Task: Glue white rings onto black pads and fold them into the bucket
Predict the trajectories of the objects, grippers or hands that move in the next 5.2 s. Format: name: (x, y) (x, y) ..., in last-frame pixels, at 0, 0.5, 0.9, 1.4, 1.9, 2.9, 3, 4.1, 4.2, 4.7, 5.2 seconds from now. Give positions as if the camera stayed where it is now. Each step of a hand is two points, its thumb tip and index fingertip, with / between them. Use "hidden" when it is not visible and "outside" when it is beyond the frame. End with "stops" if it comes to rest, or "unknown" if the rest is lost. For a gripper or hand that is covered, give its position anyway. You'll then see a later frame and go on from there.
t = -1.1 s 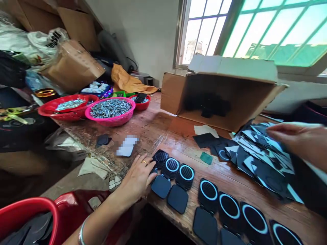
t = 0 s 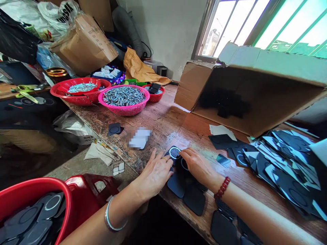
black sticker sheet with white backing: hidden hidden hidden hidden hidden outside outside (307, 233) (299, 233) (302, 238) outside
left hand: (172, 172)/(173, 166) (172, 168)/(172, 165) (201, 197)/(194, 195) outside outside (276, 236)/(260, 233) (278, 212)/(267, 215) (288, 220)/(271, 209) (279, 216)/(260, 204) (283, 221)/(264, 205) (303, 236)/(280, 216)
right hand: (185, 158)/(178, 159) (210, 156)/(201, 152) outside outside unknown

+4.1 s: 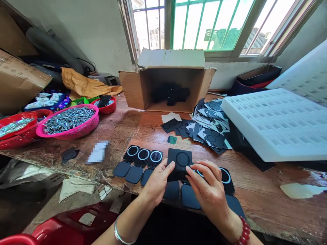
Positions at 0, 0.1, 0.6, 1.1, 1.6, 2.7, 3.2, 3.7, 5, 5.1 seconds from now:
white ring: (133, 150) (133, 150) (133, 150) (133, 150) (133, 150) (133, 150) (133, 150) (133, 150) (128, 150) (123, 149)
black hinged pad: (127, 161) (127, 161) (127, 161) (127, 161) (127, 161) (127, 161) (127, 161) (127, 161) (125, 162) (119, 161)
black sticker sheet with white backing: (179, 164) (179, 166) (180, 168) (182, 169) (183, 170) (177, 164) (180, 138) (182, 140) stops
black cover sticker with embossed circle: hidden hidden hidden hidden hidden (187, 191) (218, 166) (215, 166) (169, 164) (170, 163)
left hand: (179, 162)/(182, 159) (177, 162)/(179, 160) (178, 163)/(180, 159) (183, 166)/(184, 161) (187, 167)/(187, 159) (174, 159)/(172, 158) (177, 133)/(177, 134) (186, 147)/(178, 140) (126, 164)/(122, 153) (123, 162)/(119, 153)
right hand: (192, 175)/(186, 170) (192, 177)/(184, 172) (195, 176)/(185, 176) (197, 179)/(188, 179) (193, 176)/(192, 164) (206, 200)/(196, 199) (223, 171)/(225, 166) (221, 169)/(219, 161) (171, 168)/(175, 168) (172, 168)/(177, 167)

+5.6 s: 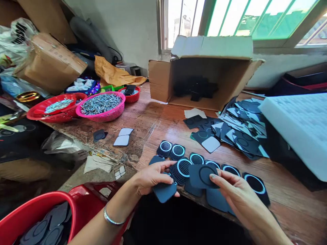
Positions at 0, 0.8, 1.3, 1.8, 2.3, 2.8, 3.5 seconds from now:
black hinged pad: (173, 182) (191, 192) (191, 193) (190, 194) (191, 194) (191, 194) (193, 196)
black cover sticker with embossed circle: (203, 176) (206, 187) stops
left hand: (177, 185)/(184, 168) (194, 192)/(202, 181) (194, 193)/(202, 181) (192, 194)/(202, 182) (194, 193)/(202, 182) (197, 190)/(201, 180) (196, 191)/(202, 181)
right hand: (209, 175)/(211, 183) (210, 183)/(210, 191) (208, 183)/(211, 192) (208, 183)/(214, 193) (208, 183)/(215, 194) (209, 184)/(214, 197) (212, 187)/(216, 198)

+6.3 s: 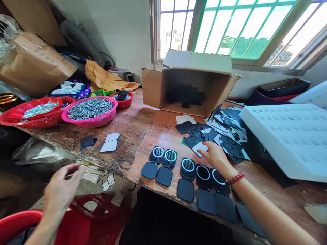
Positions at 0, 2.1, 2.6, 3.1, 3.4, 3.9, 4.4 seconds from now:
black hinged pad: (153, 162) (153, 162) (153, 162) (153, 162) (155, 163) (161, 171) (183, 194)
black sticker sheet with white backing: (196, 145) (144, 168) (112, 147) stops
black cover sticker with embossed circle: hidden (209, 156) (168, 162) (167, 169) (184, 158) (195, 170) (196, 185)
left hand: (89, 164)/(82, 168) (145, 163)/(144, 160) (134, 148)/(136, 151) (162, 174)/(162, 167) (159, 168)/(153, 145) (162, 170)/(166, 168) (185, 193)/(193, 186)
right hand: (199, 150)/(200, 146) (215, 155)/(213, 157) (179, 175)/(172, 166) (171, 168)/(173, 171) (187, 161)/(188, 165) (201, 171)/(201, 177) (201, 182)/(203, 190)

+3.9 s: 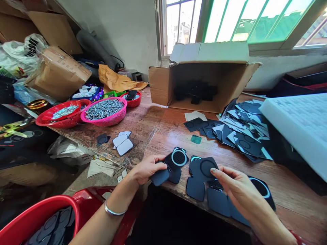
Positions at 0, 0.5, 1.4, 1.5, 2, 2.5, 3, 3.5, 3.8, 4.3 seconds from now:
black hinged pad: (169, 168) (191, 192) (189, 192) (189, 192) (189, 191) (189, 190) (190, 192) (189, 194) (188, 196) (189, 198)
black cover sticker with embossed circle: (204, 168) (205, 184) (201, 184) (201, 184) (201, 184) (201, 183) (201, 183) (201, 185) (199, 187) (201, 188)
left hand: (169, 167)/(174, 165) (193, 191)/(203, 185) (192, 189)/(201, 184) (193, 190)/(202, 184) (195, 184)/(200, 182) (195, 187)/(200, 183) (196, 187)/(200, 181) (194, 190)/(200, 182) (194, 191)/(201, 184) (197, 191)/(200, 185)
right hand: (210, 169)/(211, 176) (210, 181)/(213, 190) (206, 181)/(202, 181) (206, 181)/(202, 181) (205, 181)/(202, 180) (205, 179)/(207, 188) (208, 181)/(210, 192) (207, 183)/(210, 193) (206, 183)/(211, 193) (206, 186)/(217, 182)

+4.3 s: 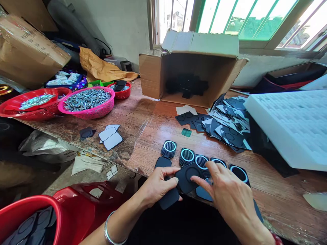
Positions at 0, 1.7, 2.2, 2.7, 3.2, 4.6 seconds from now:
black sticker sheet with white backing: (185, 118) (185, 118) (185, 117) (159, 151) (158, 168) (136, 141)
left hand: (185, 181)/(189, 175) (101, 158)/(102, 161) (160, 151)/(161, 154) (152, 146)/(155, 144) (163, 158)/(164, 155) (166, 163)/(162, 143)
right hand: (194, 175)/(204, 171) (189, 130)/(187, 131) (188, 111)/(191, 110) (170, 141)/(173, 136) (163, 156)/(162, 157) (187, 156)/(191, 145)

